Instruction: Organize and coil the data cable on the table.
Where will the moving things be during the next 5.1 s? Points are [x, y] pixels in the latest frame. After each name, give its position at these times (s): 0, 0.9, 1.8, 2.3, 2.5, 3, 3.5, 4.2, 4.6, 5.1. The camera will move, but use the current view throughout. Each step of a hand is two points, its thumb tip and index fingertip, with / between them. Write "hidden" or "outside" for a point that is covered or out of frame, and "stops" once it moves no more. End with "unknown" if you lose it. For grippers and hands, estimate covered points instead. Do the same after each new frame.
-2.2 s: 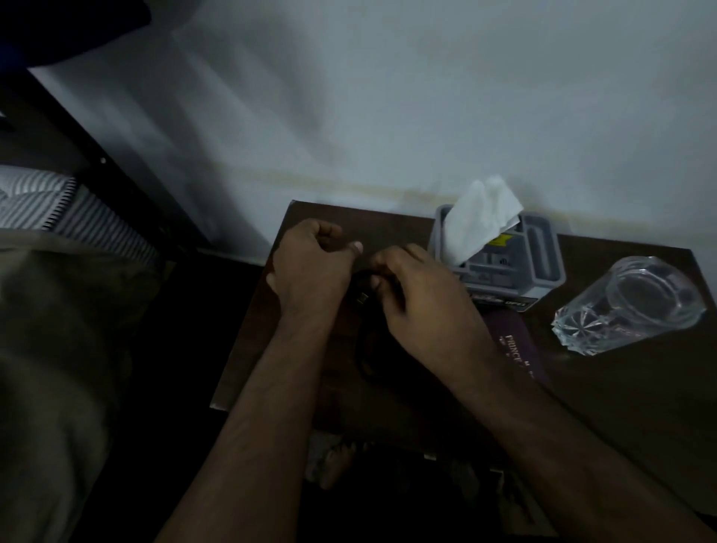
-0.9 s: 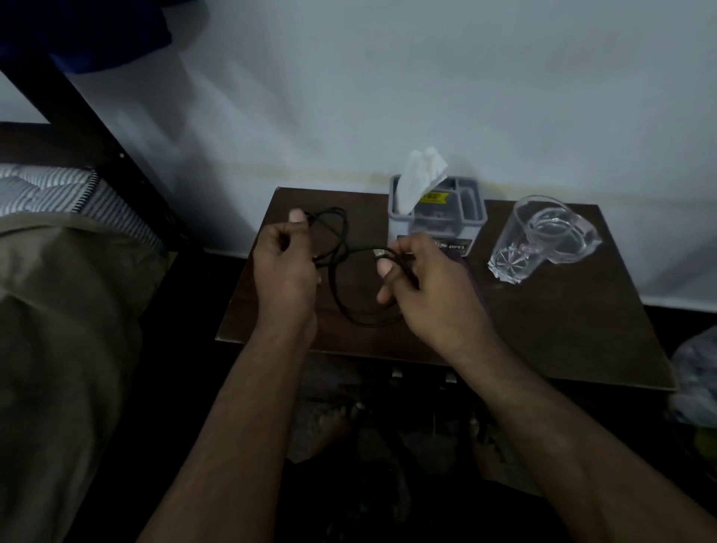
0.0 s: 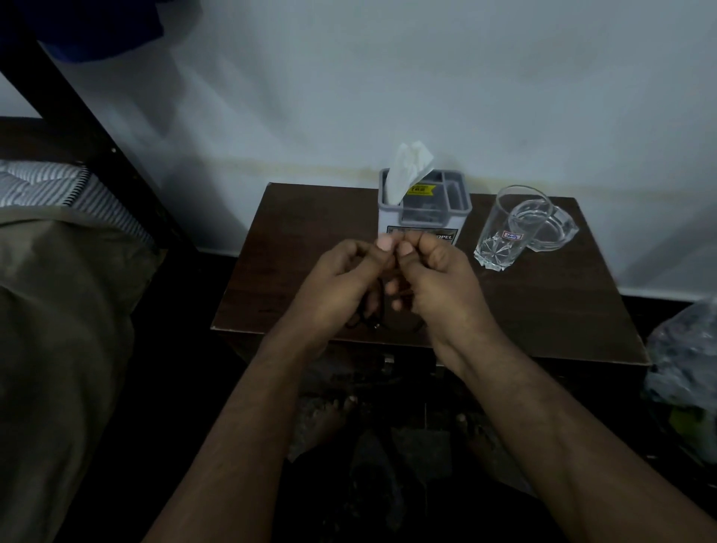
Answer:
black USB data cable: [378, 302] [338, 311] [360, 289] [372, 255] [377, 247] [363, 237] [345, 272] [365, 402] [387, 494] [362, 504]
left hand: [390, 239]/[393, 263] [312, 210]/[325, 202] [352, 226]/[357, 234] [369, 245]/[362, 199] [373, 260]/[367, 199] [335, 246]/[318, 210] [310, 214]/[314, 253] [388, 353]/[365, 326] [285, 466]/[290, 432] [333, 419]/[309, 380]
right hand: [400, 244]/[380, 242] [358, 281]/[351, 290] [399, 253]/[392, 260] [376, 274]/[376, 266] [374, 277]/[384, 273] [408, 233]/[409, 237] [404, 223]/[382, 235] [380, 388]/[389, 351] [520, 502]/[491, 516] [396, 532]/outside

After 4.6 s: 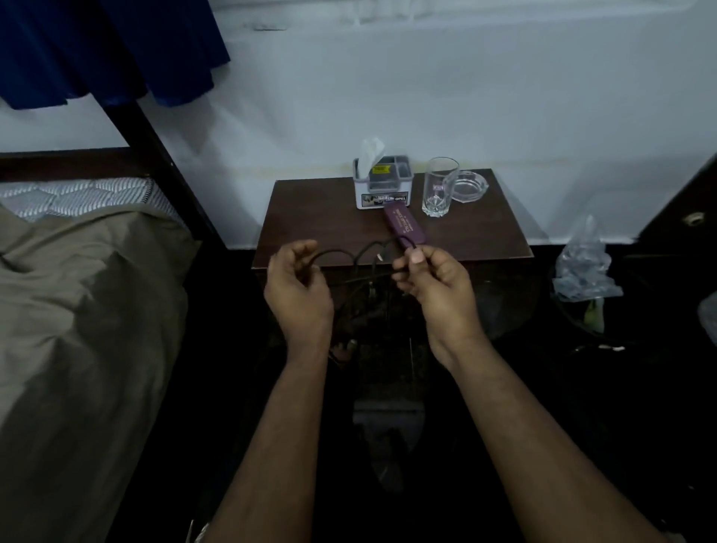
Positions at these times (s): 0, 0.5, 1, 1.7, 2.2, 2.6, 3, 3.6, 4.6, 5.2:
black USB data cable: [360, 266] [352, 288] [357, 259] [315, 255] [325, 240] [366, 224] [419, 233] [398, 231] [349, 255] [377, 224]
left hand: [314, 273]/[316, 249] [335, 272]/[321, 247] [314, 245]/[312, 225] [273, 222]/[349, 211] [349, 217]/[392, 273] [412, 271]/[401, 303] [421, 266]/[410, 235] [405, 242]/[402, 245] [326, 205]/[344, 215] [386, 229]/[394, 216]
right hand: [411, 253]/[399, 258] [362, 265]/[368, 293] [420, 206]/[407, 222] [379, 267]/[391, 277] [395, 222]/[392, 235] [390, 222]/[380, 257] [428, 208]/[411, 214] [396, 252]/[381, 248] [399, 219]/[388, 238] [376, 271]/[367, 263]

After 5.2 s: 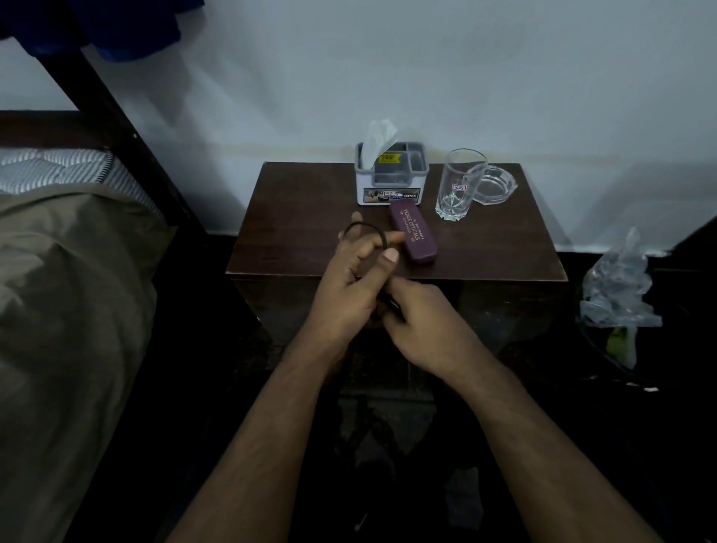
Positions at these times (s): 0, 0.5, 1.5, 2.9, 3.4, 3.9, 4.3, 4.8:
black USB data cable: [381, 244] [381, 255] [404, 286] [379, 292] [370, 280] [387, 286] [341, 277] [349, 282]
left hand: [393, 253]/[405, 235] [374, 240]/[399, 243] [398, 253]/[395, 292] [354, 231]/[361, 271] [350, 232]/[369, 259] [358, 233]/[380, 255] [315, 226]/[323, 230] [335, 238]/[343, 256]
right hand: [376, 305]/[365, 293] [389, 263]/[379, 257] [430, 227]/[413, 256] [388, 264]/[381, 274] [379, 270]/[378, 266] [410, 248]/[388, 264] [353, 307]/[362, 335] [375, 311]/[388, 328]

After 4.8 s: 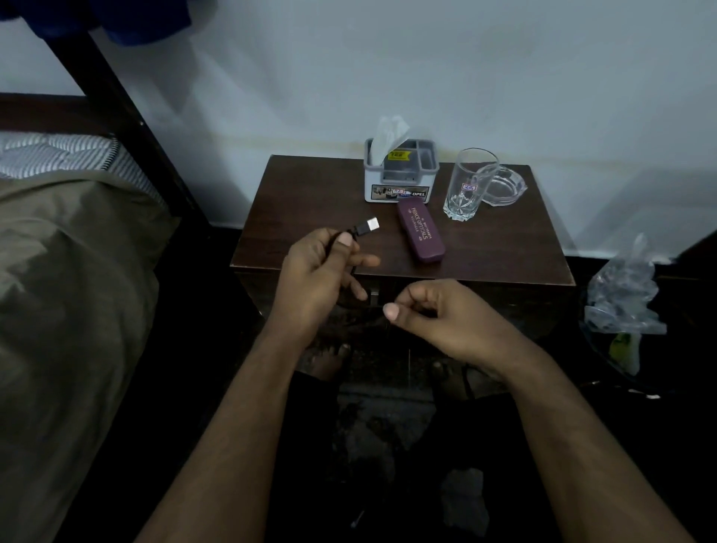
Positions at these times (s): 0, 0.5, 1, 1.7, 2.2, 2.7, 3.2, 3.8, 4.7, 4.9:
black USB data cable: [358, 280] [415, 307] [373, 266] [355, 258] [398, 302] [354, 264] [322, 248] [357, 268] [381, 264] [389, 269]
left hand: [346, 234]/[353, 252] [403, 301]/[406, 322] [365, 253]/[371, 275] [332, 218]/[341, 251] [398, 292]/[378, 319] [346, 238]/[357, 235] [302, 215]/[338, 220] [355, 255]/[371, 272] [362, 222]/[359, 264] [376, 228]/[372, 275]
right hand: [383, 310]/[396, 327] [414, 299]/[432, 302] [392, 272]/[384, 301] [382, 318]/[390, 344] [426, 262]/[414, 294] [357, 309]/[366, 332] [385, 313]/[411, 344] [383, 281]/[385, 314] [409, 290]/[382, 265] [408, 246]/[387, 272]

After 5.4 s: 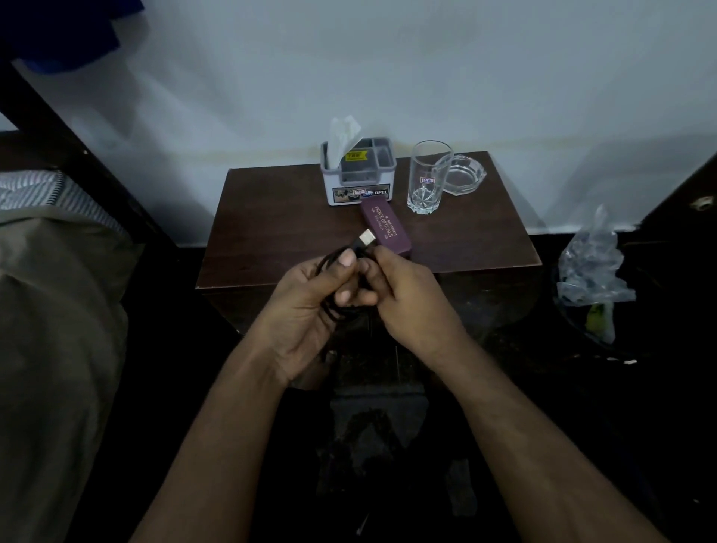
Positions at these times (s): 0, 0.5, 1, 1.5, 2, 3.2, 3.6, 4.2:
black USB data cable: [343, 282] [354, 278] [358, 287] [360, 292] [354, 293] [372, 296] [371, 292] [349, 291]
left hand: [351, 256]/[364, 275] [345, 256]/[346, 268] [343, 249]/[354, 271] [342, 256]/[355, 275] [341, 260]/[339, 272] [356, 267]/[354, 282] [358, 275]/[364, 287] [331, 250]/[342, 270]
right hand: [362, 266]/[370, 276] [356, 272]/[365, 277] [360, 275]/[349, 267] [367, 281]/[371, 263] [359, 288]/[357, 280] [397, 230]/[394, 244] [349, 281]/[356, 265] [349, 269]/[360, 237]

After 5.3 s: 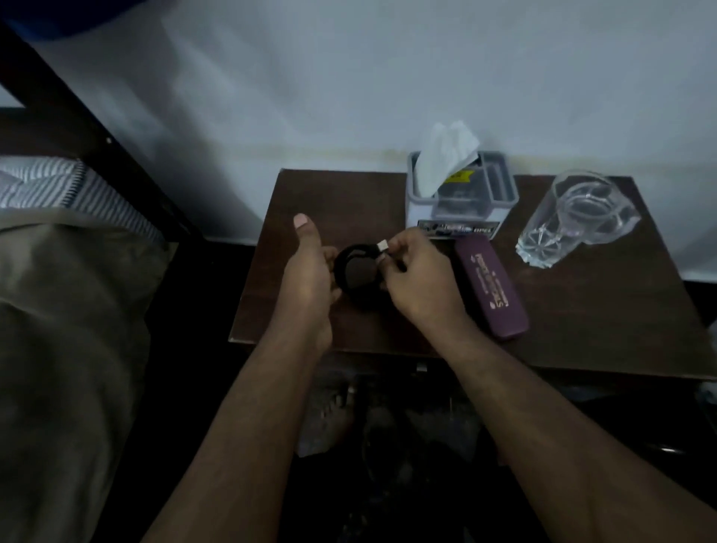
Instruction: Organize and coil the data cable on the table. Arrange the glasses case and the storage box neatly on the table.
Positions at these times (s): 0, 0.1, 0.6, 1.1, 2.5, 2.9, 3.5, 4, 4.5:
black USB data cable: [360, 270] [352, 257] [352, 232] [348, 217] stops
purple glasses case: [491, 286] [491, 286] [491, 286] [491, 286] [455, 310] stops
grey storage box with tissues: [459, 198] [459, 198] [459, 198] [459, 198] [459, 198] [466, 204] [457, 187] [465, 184] [480, 183]
left hand: [301, 213]/[342, 246] [298, 199]/[330, 230] [301, 179]/[320, 215] [309, 155]/[316, 198] [447, 244]/[440, 276] [439, 181]/[444, 205] [418, 154]/[430, 181] [416, 173]/[425, 206] [531, 191]/[517, 221]
right hand: [381, 256]/[387, 251] [373, 246]/[379, 244] [352, 259]/[363, 222] [356, 244]/[361, 207] [480, 338]/[472, 280] [451, 263]/[468, 248] [410, 249]/[409, 223] [461, 238]/[449, 221] [554, 214]/[632, 159]

